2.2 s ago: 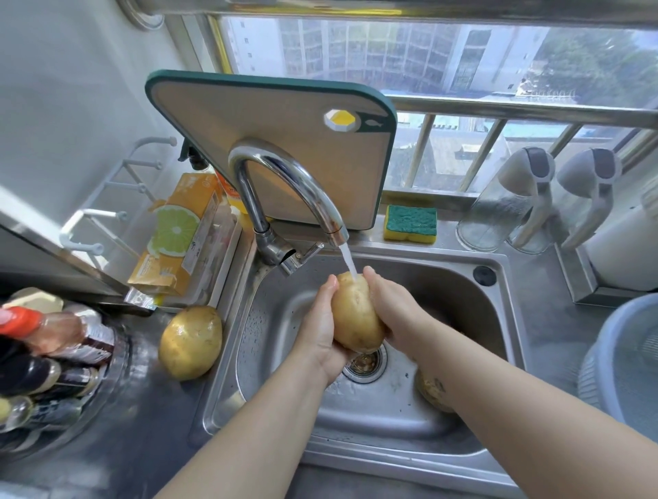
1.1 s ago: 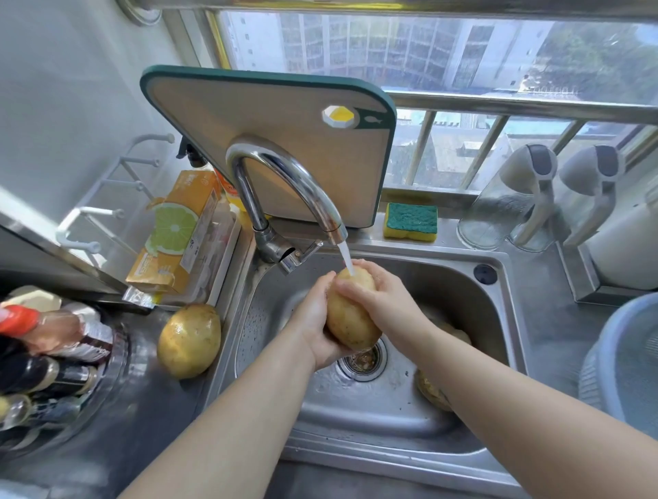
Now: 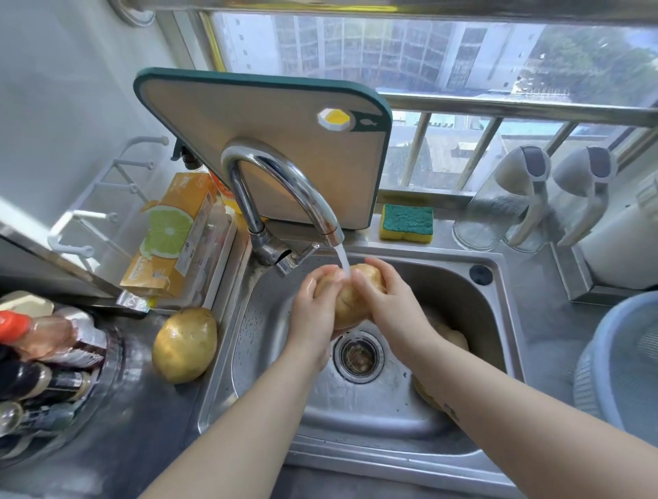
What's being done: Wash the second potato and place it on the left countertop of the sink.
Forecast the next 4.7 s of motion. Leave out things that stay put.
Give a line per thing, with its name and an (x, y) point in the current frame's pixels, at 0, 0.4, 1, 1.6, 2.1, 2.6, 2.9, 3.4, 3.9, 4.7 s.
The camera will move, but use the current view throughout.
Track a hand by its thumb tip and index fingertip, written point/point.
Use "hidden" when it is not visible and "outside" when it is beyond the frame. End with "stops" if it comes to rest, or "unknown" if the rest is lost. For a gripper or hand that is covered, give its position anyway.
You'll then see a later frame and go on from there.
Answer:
yellow potato: (350, 296) (351, 312) (356, 305) (360, 312) (359, 311) (365, 313) (364, 312) (352, 306) (363, 310) (351, 307)
left hand: (344, 268)/(343, 265) (332, 282)/(345, 281) (378, 307)/(350, 270) (335, 275)/(365, 279) (367, 277)/(353, 273) (356, 287)/(368, 275) (352, 281)/(367, 268) (331, 269)/(342, 265) (365, 271)/(355, 257) (373, 279)/(346, 269)
right hand: (347, 270)/(356, 258) (332, 311)/(340, 279) (380, 284)/(360, 297) (338, 352)/(343, 305) (327, 341)/(341, 292) (351, 350)/(351, 300) (355, 352)/(348, 296) (331, 339)/(344, 280) (363, 268)/(339, 287) (369, 272)/(345, 276)

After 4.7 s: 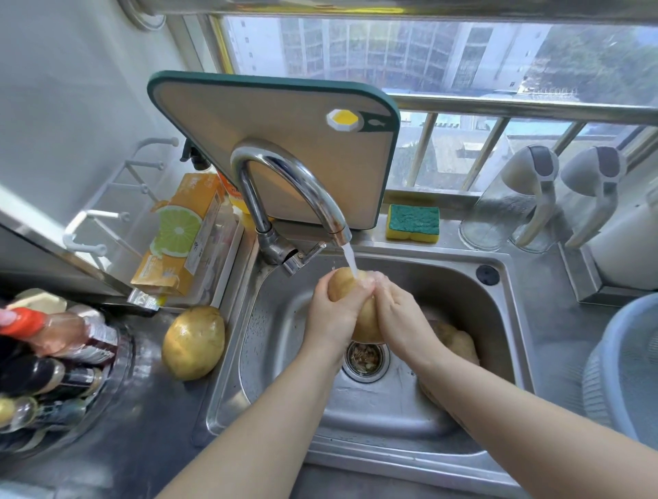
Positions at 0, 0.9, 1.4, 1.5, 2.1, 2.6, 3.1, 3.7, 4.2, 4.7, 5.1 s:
yellow potato: (358, 306) (345, 303) (344, 298) (344, 304) (344, 307) (343, 303) (338, 303) (341, 299) (344, 314) (363, 293) (365, 289)
left hand: (380, 278)/(353, 268) (316, 271)/(339, 282) (318, 266)/(347, 285) (318, 271)/(345, 288) (317, 273)/(342, 294) (315, 266)/(335, 285) (322, 291)/(355, 290) (320, 269)/(332, 273) (344, 293)/(368, 302) (362, 285)/(353, 282) (333, 259)/(358, 278)
right hand: (375, 272)/(352, 276) (356, 270)/(335, 281) (343, 283)/(352, 269) (353, 276)/(344, 278) (343, 288)/(337, 277) (351, 271)/(338, 276) (323, 288)/(332, 267) (358, 267)/(338, 275) (333, 272)/(333, 285) (380, 281)/(363, 287) (390, 258)/(368, 259)

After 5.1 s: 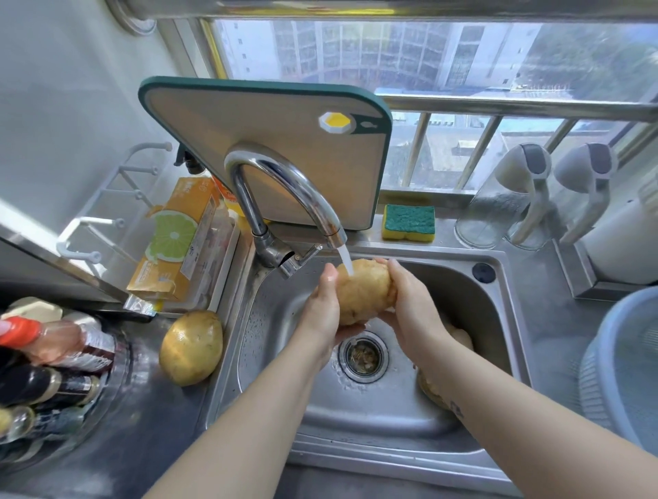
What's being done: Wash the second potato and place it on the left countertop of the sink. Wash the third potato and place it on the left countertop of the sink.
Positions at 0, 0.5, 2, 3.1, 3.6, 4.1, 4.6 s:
yellow potato: (362, 290) (385, 285) (369, 303) (221, 348) (138, 401) (139, 398) (136, 412)
left hand: (330, 261)/(355, 279) (361, 242)/(368, 260) (342, 267)/(356, 263) (246, 363)/(188, 332) (161, 396)/(98, 403) (164, 401)/(101, 389) (333, 376)/(336, 357)
right hand: (386, 259)/(364, 260) (401, 244)/(383, 266) (374, 281)/(369, 283) (304, 344)/(307, 346) (250, 368)/(253, 372) (252, 370)/(255, 372) (405, 371)/(408, 367)

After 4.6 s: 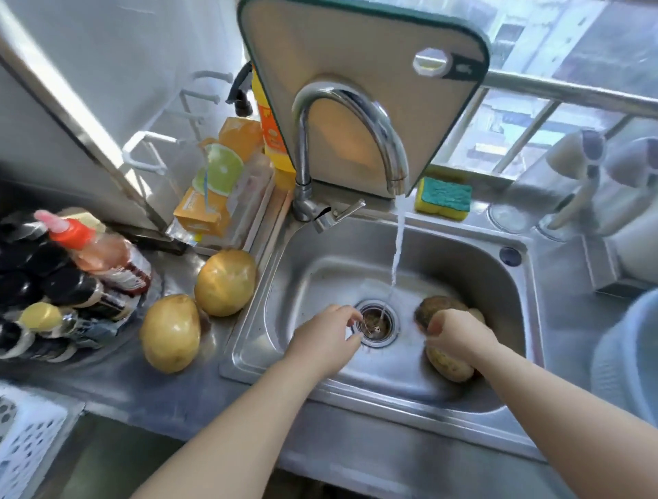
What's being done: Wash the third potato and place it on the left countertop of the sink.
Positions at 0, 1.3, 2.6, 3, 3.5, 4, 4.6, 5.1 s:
speckled yellow potato: (449, 362) (421, 385) (400, 311) (386, 292) (383, 289) (382, 286) (379, 284) (377, 280)
left hand: (360, 327)/(362, 312) (368, 315)/(369, 305) (382, 289)/(382, 293) (373, 251)/(396, 276) (400, 273)/(393, 271) (382, 249)/(400, 272) (390, 250)/(383, 258) (377, 246)/(372, 248)
right hand: (424, 336)/(426, 333) (437, 393)/(399, 361) (386, 299)/(398, 287) (391, 271)/(399, 255) (410, 259)/(385, 267) (385, 257)/(387, 241) (392, 246)/(379, 244) (389, 245)/(380, 240)

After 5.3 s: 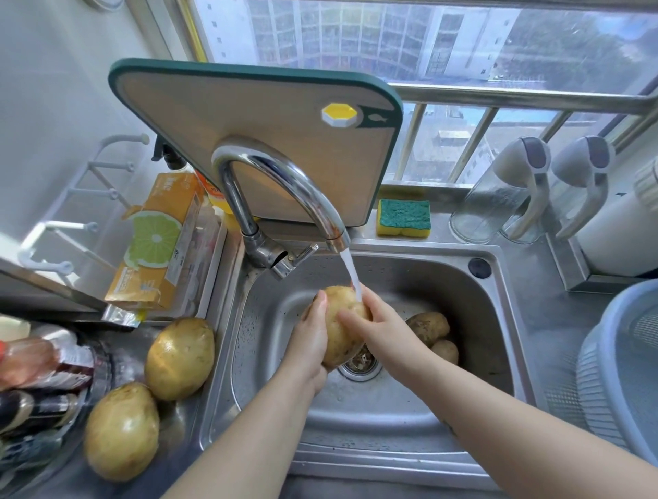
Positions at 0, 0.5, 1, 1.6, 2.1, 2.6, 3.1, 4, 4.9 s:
speckled yellow potato: (343, 326) (349, 327) (353, 323) (359, 325) (360, 324) (363, 323) (353, 321) (347, 320) (366, 318)
left hand: (322, 289)/(332, 295) (323, 291)/(340, 299) (353, 295)/(356, 286) (351, 282)/(362, 297) (340, 286)/(356, 285) (340, 290)/(357, 284) (328, 287)/(345, 280) (324, 280)/(341, 283) (377, 302)/(357, 281)
right hand: (335, 307)/(339, 284) (354, 290)/(336, 294) (355, 290)/(346, 286) (361, 300)/(361, 284) (348, 306)/(349, 285) (346, 292)/(347, 284) (344, 300)/(337, 287) (346, 300)/(333, 290) (371, 281)/(350, 295)

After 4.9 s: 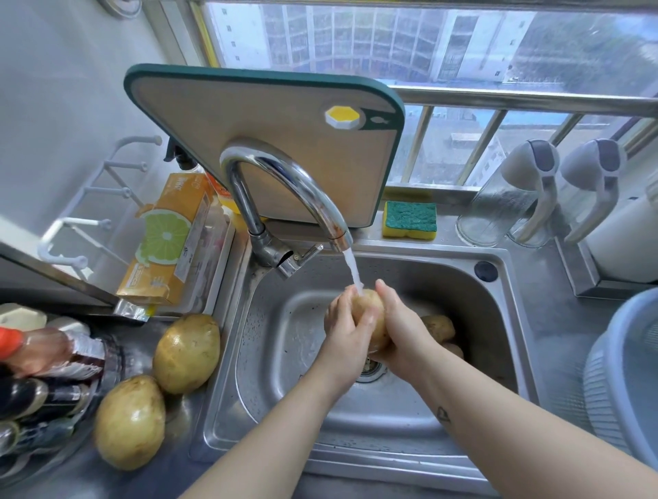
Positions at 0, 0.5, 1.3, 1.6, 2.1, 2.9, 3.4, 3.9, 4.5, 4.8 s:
speckled yellow potato: (369, 318) (375, 313) (360, 320) (354, 317) (357, 310) (353, 312) (356, 323) (364, 328) (360, 326) (365, 330)
left hand: (380, 302)/(361, 281) (368, 299)/(366, 277) (366, 318)/(368, 294) (345, 291)/(359, 293) (346, 278)/(358, 281) (337, 283)/(355, 285) (338, 296)/(356, 292) (368, 302)/(364, 292) (338, 293)/(359, 298) (356, 295)/(362, 289)
right hand: (374, 282)/(354, 295) (379, 281)/(362, 293) (352, 300)/(352, 280) (345, 307)/(359, 274) (346, 294)/(354, 268) (347, 304)/(350, 267) (340, 297)/(345, 290) (385, 288)/(359, 296) (339, 296)/(355, 293) (365, 276)/(355, 291)

